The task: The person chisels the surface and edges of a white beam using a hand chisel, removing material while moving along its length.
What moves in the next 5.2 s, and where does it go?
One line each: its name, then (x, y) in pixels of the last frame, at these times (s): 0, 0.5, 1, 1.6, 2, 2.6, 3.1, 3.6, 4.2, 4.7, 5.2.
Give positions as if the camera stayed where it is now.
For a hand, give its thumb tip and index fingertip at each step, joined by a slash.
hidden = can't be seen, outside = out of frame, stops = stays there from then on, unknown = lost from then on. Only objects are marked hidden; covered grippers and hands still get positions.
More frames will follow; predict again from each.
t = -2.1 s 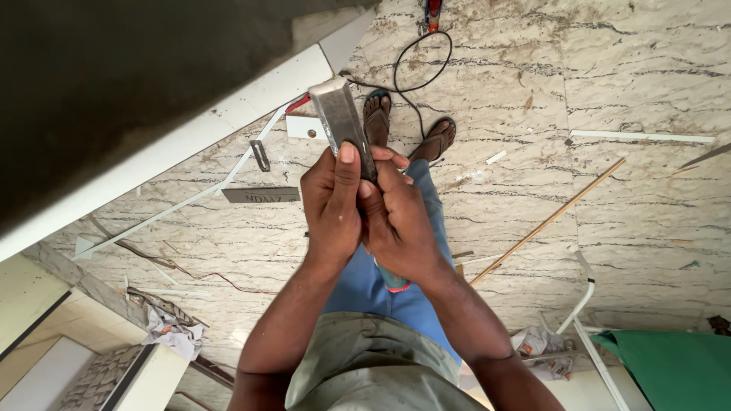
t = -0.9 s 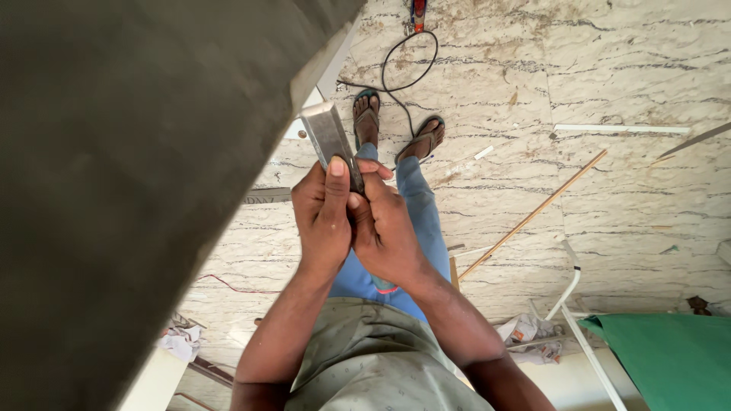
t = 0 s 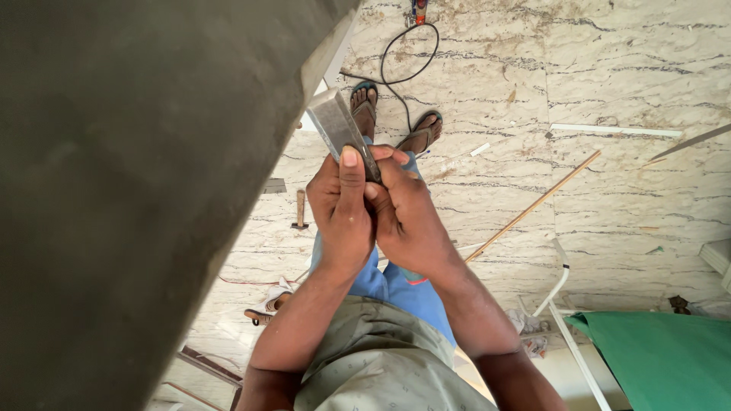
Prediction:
chisel with teal and red handle: (369, 179) (370, 196) (368, 184) (368, 175) (368, 184) (366, 192) (371, 191) (372, 191) (364, 177) (371, 187) (368, 189)
right hand: (371, 183)/(358, 156) (371, 194)/(357, 169) (369, 187)/(359, 176) (369, 182)/(356, 156) (367, 190)/(359, 175) (368, 190)/(357, 176) (370, 190)/(359, 180) (373, 193)/(360, 172) (368, 181)/(357, 166) (369, 183)/(353, 172) (368, 180)/(351, 171)

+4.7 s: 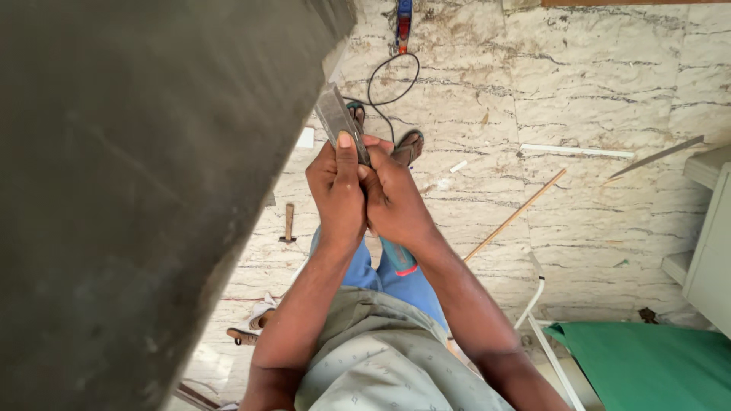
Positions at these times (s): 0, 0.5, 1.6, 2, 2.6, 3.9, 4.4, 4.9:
chisel with teal and red handle: (363, 169) (361, 171) (355, 166) (354, 158) (355, 162) (355, 154) (356, 152) (418, 241)
left hand: (342, 133)/(373, 143) (341, 131)/(372, 140) (330, 130)/(363, 142) (331, 118)/(364, 131) (332, 123)/(362, 138) (343, 168)/(367, 169) (344, 172)/(369, 168) (331, 219)/(331, 199)
right hand: (361, 167)/(348, 158) (360, 164)/(346, 157) (348, 162)/(338, 159) (350, 149)/(342, 152) (350, 154)/(337, 153) (351, 136)/(347, 152) (354, 139)/(348, 156) (414, 212)/(408, 229)

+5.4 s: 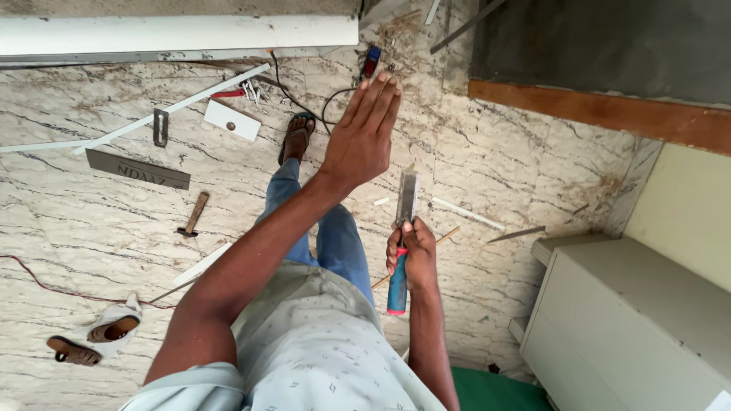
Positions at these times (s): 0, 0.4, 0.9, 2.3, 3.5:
chisel with teal and red handle: (402, 242) (417, 258) (437, 279) (449, 276) (284, 191)
left hand: (383, 112)/(384, 70) (372, 106)/(383, 79) (347, 59)/(354, 50) (360, 177)/(352, 180) (253, 150)/(290, 156)

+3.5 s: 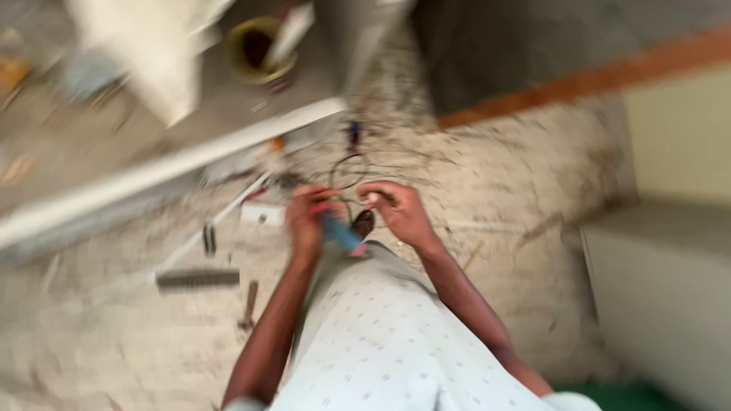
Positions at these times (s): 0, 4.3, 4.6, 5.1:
chisel with teal and red handle: (324, 217) (246, 239) (245, 219) (144, 136)
left hand: (298, 195)/(322, 194) (236, 233)/(227, 220) (246, 211)/(235, 200) (146, 107)/(130, 114)
right hand: (371, 196)/(361, 191) outside (489, 213)/(503, 190) (471, 215)/(467, 217)

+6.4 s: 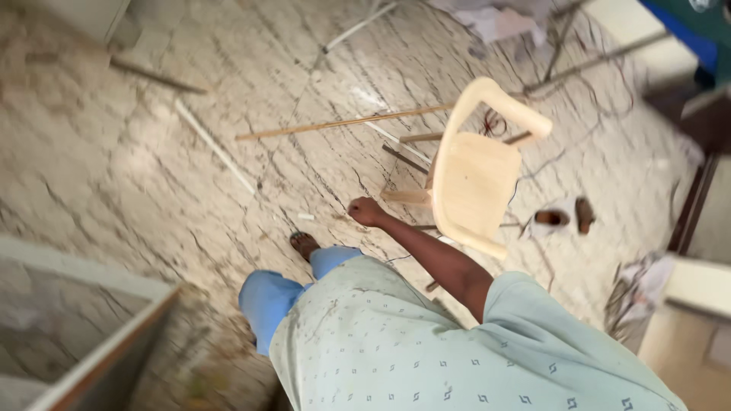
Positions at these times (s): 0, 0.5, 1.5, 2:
left hand: (291, 272)/(296, 268) (127, 208)/(151, 197) outside outside
right hand: (334, 210)/(335, 211) (349, 156)/(348, 156) outside outside

